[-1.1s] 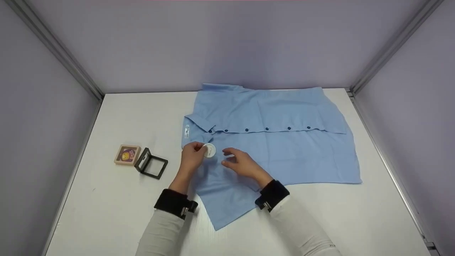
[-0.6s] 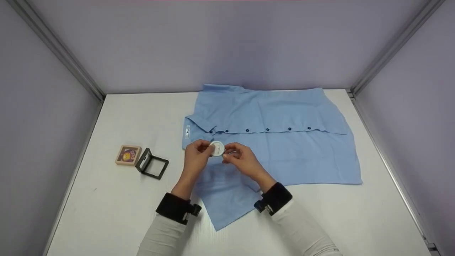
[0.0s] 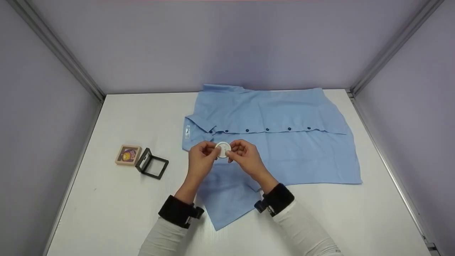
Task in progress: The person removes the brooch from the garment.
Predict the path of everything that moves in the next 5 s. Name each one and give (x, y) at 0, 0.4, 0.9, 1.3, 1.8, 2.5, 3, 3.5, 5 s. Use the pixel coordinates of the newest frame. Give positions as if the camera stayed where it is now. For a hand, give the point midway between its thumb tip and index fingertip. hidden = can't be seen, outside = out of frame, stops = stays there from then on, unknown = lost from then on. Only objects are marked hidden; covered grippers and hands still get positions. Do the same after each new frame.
round green and white brooch: (223, 149) (225, 150) (225, 151) (226, 151) (225, 152) (225, 151) (225, 153) (222, 155) (169, 162)
left hand: (218, 147) (220, 148) (221, 148) (221, 148) (221, 149) (222, 149) (220, 148) (218, 151) (163, 162)
right hand: (226, 150) (227, 150) (227, 150) (227, 150) (226, 150) (228, 151) (228, 153) (226, 155) (230, 175)

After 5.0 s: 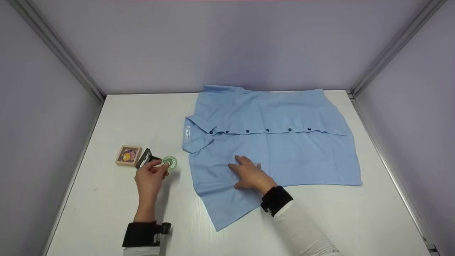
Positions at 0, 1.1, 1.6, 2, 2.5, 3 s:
round green and white brooch: (169, 163) (155, 168) stops
left hand: (163, 163) (148, 168) (146, 169) (143, 171) (143, 173) (139, 166)

